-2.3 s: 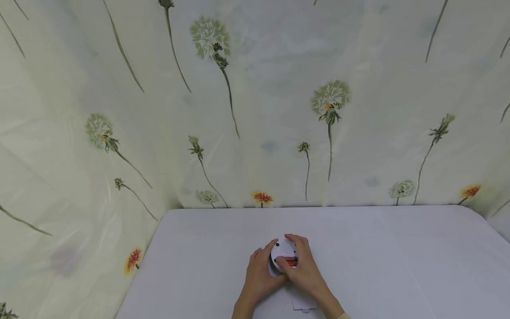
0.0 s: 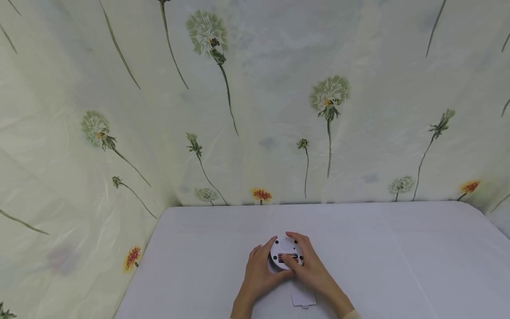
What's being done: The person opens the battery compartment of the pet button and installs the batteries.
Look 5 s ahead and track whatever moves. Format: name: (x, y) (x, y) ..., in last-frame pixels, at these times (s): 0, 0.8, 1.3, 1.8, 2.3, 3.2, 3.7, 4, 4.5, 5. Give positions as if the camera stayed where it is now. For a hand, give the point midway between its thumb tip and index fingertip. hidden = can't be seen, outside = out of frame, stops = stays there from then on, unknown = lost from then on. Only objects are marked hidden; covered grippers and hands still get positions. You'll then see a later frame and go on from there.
white battery cover: (303, 300) (303, 300) (302, 299) (303, 296) (306, 284) (296, 265) (290, 261) (289, 261) (288, 261) (287, 256)
right hand: (295, 241) (316, 294) (311, 296) (311, 294) (314, 280) (305, 264) (299, 260) (297, 259) (296, 260) (296, 255)

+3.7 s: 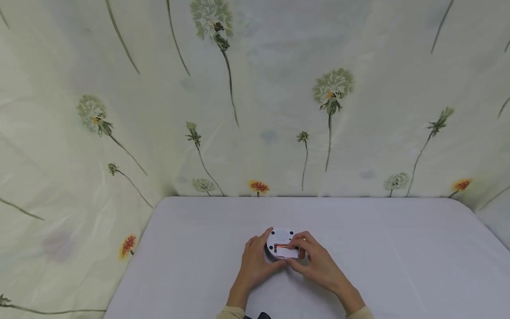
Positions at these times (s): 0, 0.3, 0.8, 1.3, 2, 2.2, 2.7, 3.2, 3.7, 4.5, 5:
round white and blue pet button: (281, 245) (281, 245) (282, 246) (282, 246) (283, 244) (283, 245) (283, 244) (283, 244) (286, 249) (290, 251) (290, 251)
left hand: (289, 240) (289, 240) (289, 240) (290, 240) (290, 240) (290, 240) (290, 239) (290, 240) (294, 245) stops
right hand: (296, 252) (294, 251) (293, 252) (293, 247) (295, 248) (294, 248) (296, 245) (298, 239) (301, 242) stops

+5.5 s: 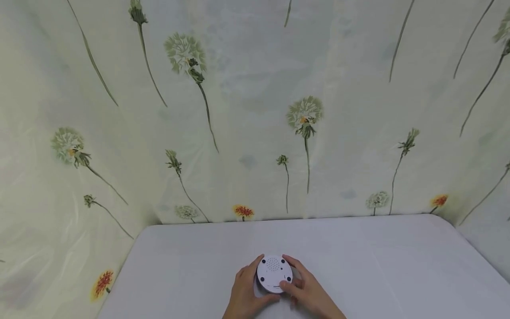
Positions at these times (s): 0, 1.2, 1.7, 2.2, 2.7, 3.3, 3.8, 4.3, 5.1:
left hand: (281, 269) (277, 264) (277, 264) (279, 269) (279, 269) (277, 266) (272, 261) (273, 261) (278, 267)

